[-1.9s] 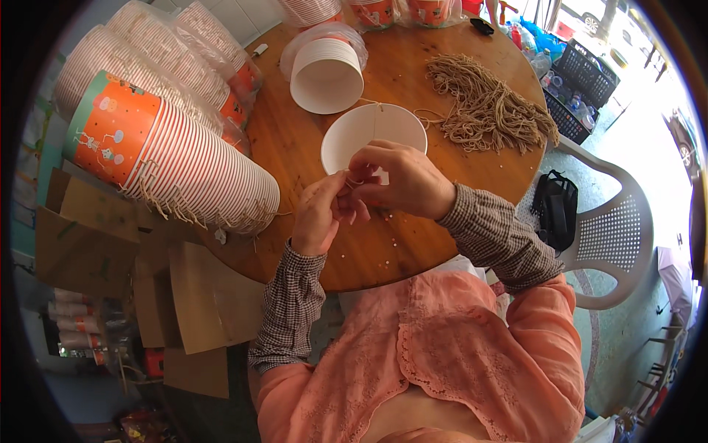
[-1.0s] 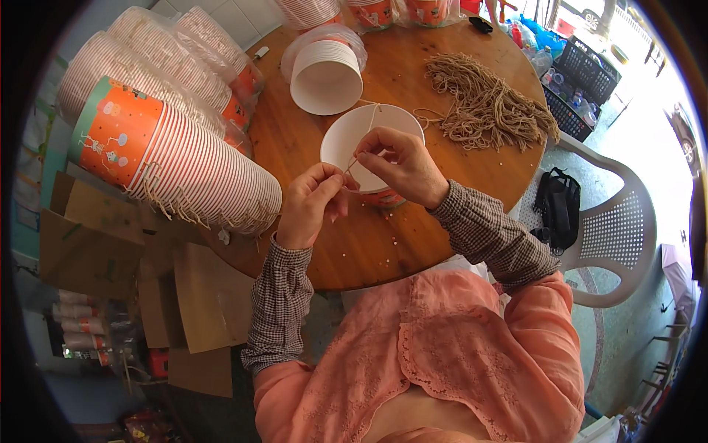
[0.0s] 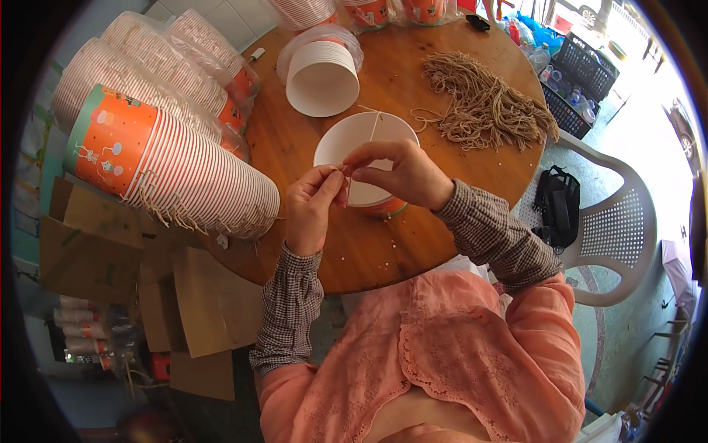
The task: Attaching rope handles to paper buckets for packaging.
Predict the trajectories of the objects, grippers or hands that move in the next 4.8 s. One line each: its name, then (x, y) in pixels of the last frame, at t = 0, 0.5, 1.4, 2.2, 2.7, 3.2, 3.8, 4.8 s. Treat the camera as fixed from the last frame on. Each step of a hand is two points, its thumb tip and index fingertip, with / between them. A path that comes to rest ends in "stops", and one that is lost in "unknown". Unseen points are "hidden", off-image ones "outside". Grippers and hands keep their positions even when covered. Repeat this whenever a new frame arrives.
orange printed paper bucket: (367, 162) (365, 157) (368, 163) (366, 165) (366, 166) (364, 174) (385, 164) (313, 80)
tan rope handle: (368, 141) (372, 143) (370, 146) (360, 176) (361, 176) (358, 171) (423, 141) hidden
left hand: (339, 172)/(349, 169) (343, 172)/(343, 170) (337, 177)/(349, 178) (342, 189)/(345, 190) (349, 204)/(345, 199) (360, 186)/(356, 185) (374, 203)/(367, 203) (266, 131)/(262, 124)
right hand: (361, 172)/(353, 165) (361, 178)/(361, 170) (361, 185)/(358, 170) (368, 179)/(369, 172) (373, 168)/(374, 164) (366, 178)/(365, 163) (438, 102)/(440, 96) (407, 190)/(393, 169)

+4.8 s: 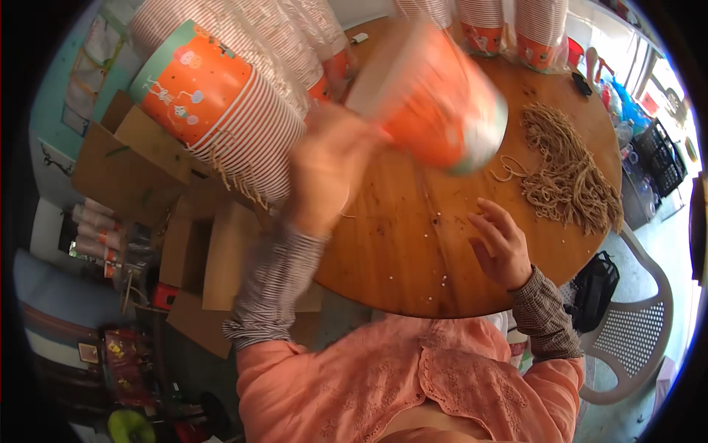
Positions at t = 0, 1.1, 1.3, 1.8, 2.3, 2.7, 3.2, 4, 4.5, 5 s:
orange printed paper bucket: (429, 97) (188, 85) (194, 80) stops
orange printed paper bucket: (426, 102) (426, 102) (426, 102) (426, 102) (427, 100) (437, 118) (438, 135) (447, 138) stops
tan rope handle: hidden hidden hidden hidden hidden hidden hidden (534, 177) (540, 173) (517, 178)
left hand: (374, 138)/(373, 129) (145, 77)/(138, 65) (166, 80)/(139, 67) (390, 122)/(379, 112) (401, 123)/(398, 123) (410, 149)/(405, 140) (410, 165)/(404, 174) (530, 165)/(527, 161) (531, 167)/(528, 165) (495, 168)/(496, 166)
right hand: (479, 239)/(475, 216) (465, 181)/(462, 176) (468, 151)/(469, 144) (454, 120)/(462, 121) (460, 117)/(466, 113) (479, 150)/(480, 135) (506, 157)/(511, 158) (535, 149)/(536, 149) (558, 142)/(555, 145) (533, 142)/(530, 146)

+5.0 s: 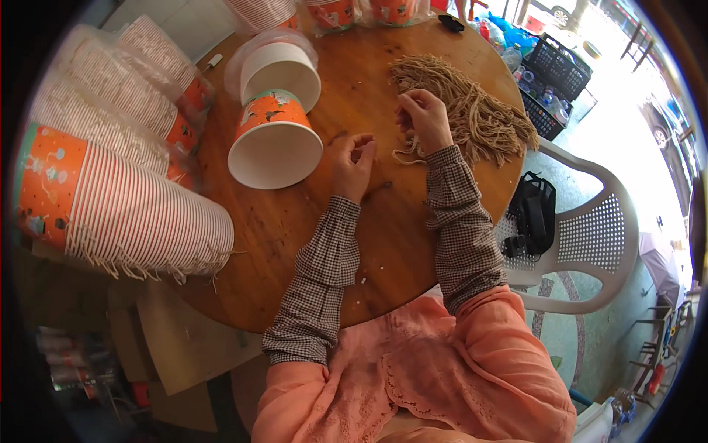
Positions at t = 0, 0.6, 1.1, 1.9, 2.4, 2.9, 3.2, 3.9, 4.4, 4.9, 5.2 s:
orange printed paper bucket: (274, 141) (274, 141) (274, 141) (274, 141) (281, 144) (266, 159) (263, 155) (277, 145) (273, 151) (271, 155) (266, 160)
tan rope handle: (399, 138) (351, 164) (378, 145) (380, 145) (405, 166) (375, 143) (366, 149) (370, 152) (374, 153) stops
left hand: (371, 138)/(372, 136) (345, 167)/(344, 168) (290, 158)/(310, 176) (316, 166)/(316, 171) (317, 176)/(306, 158) (318, 171)/(305, 162) (317, 168)/(304, 149) (312, 171)/(305, 158) (321, 170)/(310, 150) (322, 171)/(313, 155) (308, 167)/(309, 165)
right hand: (404, 95)/(403, 100) (356, 131)/(360, 125) (327, 162)/(330, 162) (328, 168)/(331, 165) (347, 130)/(344, 126) (329, 150)/(326, 150) (322, 166)/(321, 163) stops

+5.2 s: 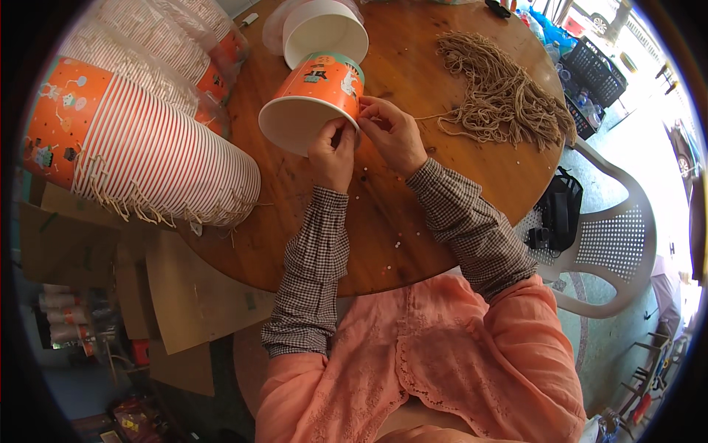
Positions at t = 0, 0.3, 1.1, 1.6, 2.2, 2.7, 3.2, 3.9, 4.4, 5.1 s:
orange printed paper bucket: (313, 104) (305, 108) (279, 112) (305, 113) (296, 114) (286, 114) (310, 111) (293, 113) (293, 113) (287, 114)
tan rope handle: (421, 117) (406, 112) (405, 113) (369, 108) (364, 117) (423, 126) (365, 125) (358, 119) stops
left hand: (348, 123)/(348, 122) (338, 120)/(336, 118) (326, 116)/(322, 103) (357, 124)/(362, 124) (355, 120)/(360, 119) (337, 116)/(345, 116) (359, 125)/(367, 126) (355, 120)/(357, 120) stops
right hand: (363, 122)/(363, 117) (355, 129)/(356, 122) (361, 134)/(356, 126) (376, 110)/(373, 104) (372, 117)/(371, 111) (361, 137)/(359, 129) (366, 123)/(365, 119) (370, 121)/(370, 115) stops

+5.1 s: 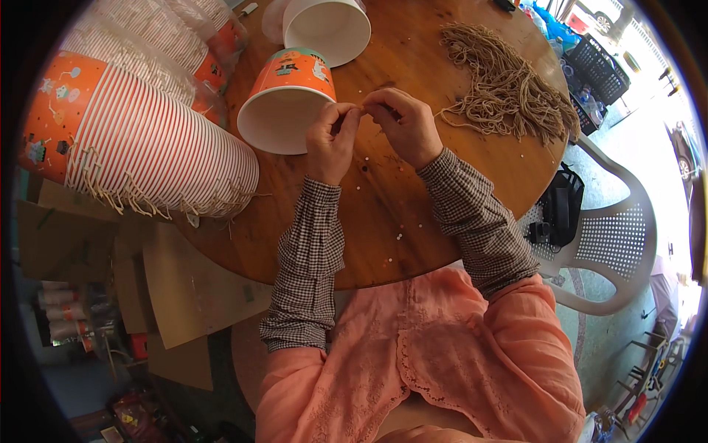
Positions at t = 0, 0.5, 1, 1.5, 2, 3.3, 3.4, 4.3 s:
orange printed paper bucket: (288, 102) (307, 103) (296, 107) (295, 108) (294, 108) (288, 109) (292, 108) (308, 103)
tan rope handle: (363, 109) (359, 109) (361, 105) (358, 106) (356, 109) (358, 109) (359, 109) (424, 121)
left hand: (356, 110)/(360, 111) (343, 109)/(353, 109) (354, 110)/(360, 105) (352, 108)/(359, 106) (346, 105)/(355, 107) (339, 107)/(347, 109) (332, 108)/(340, 110) (348, 120)/(360, 116)
right hand: (374, 107)/(371, 101) (367, 109)/(363, 103) (369, 109)/(366, 99) (371, 108)/(371, 99) (368, 111)/(369, 97) (373, 109)/(376, 113) (375, 109)/(378, 115) (366, 122)/(369, 112)

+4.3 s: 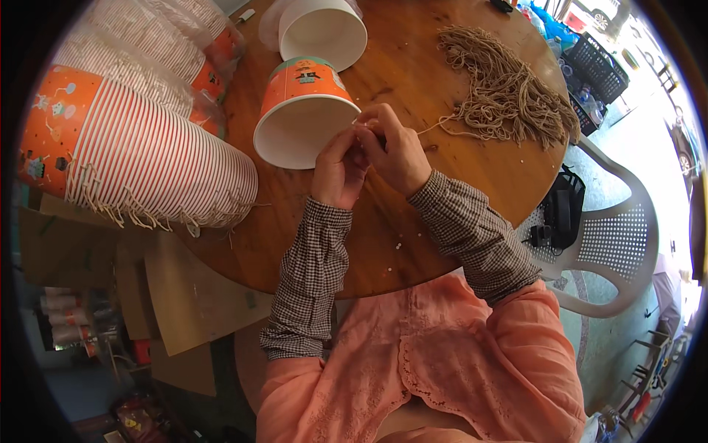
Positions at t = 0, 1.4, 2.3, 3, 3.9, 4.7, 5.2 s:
orange printed paper bucket: (305, 113) (376, 102) (334, 98) (337, 93) (322, 91) (317, 87) (320, 85)
tan rope handle: (423, 130) (352, 201) (368, 106) (345, 159) (351, 160) (352, 160) (348, 113)
left hand: (346, 129)/(358, 125) (322, 119)/(317, 119) (281, 114)/(275, 112) (302, 122)/(332, 146) (338, 125)/(342, 125) (341, 125)/(340, 127) (345, 109)/(326, 94)
right hand: (364, 131)/(367, 121) (364, 166)/(351, 166) (397, 71)/(387, 73) (353, 136)/(350, 130) (356, 129)/(355, 123) (354, 127)/(356, 123) (363, 113)/(362, 111)

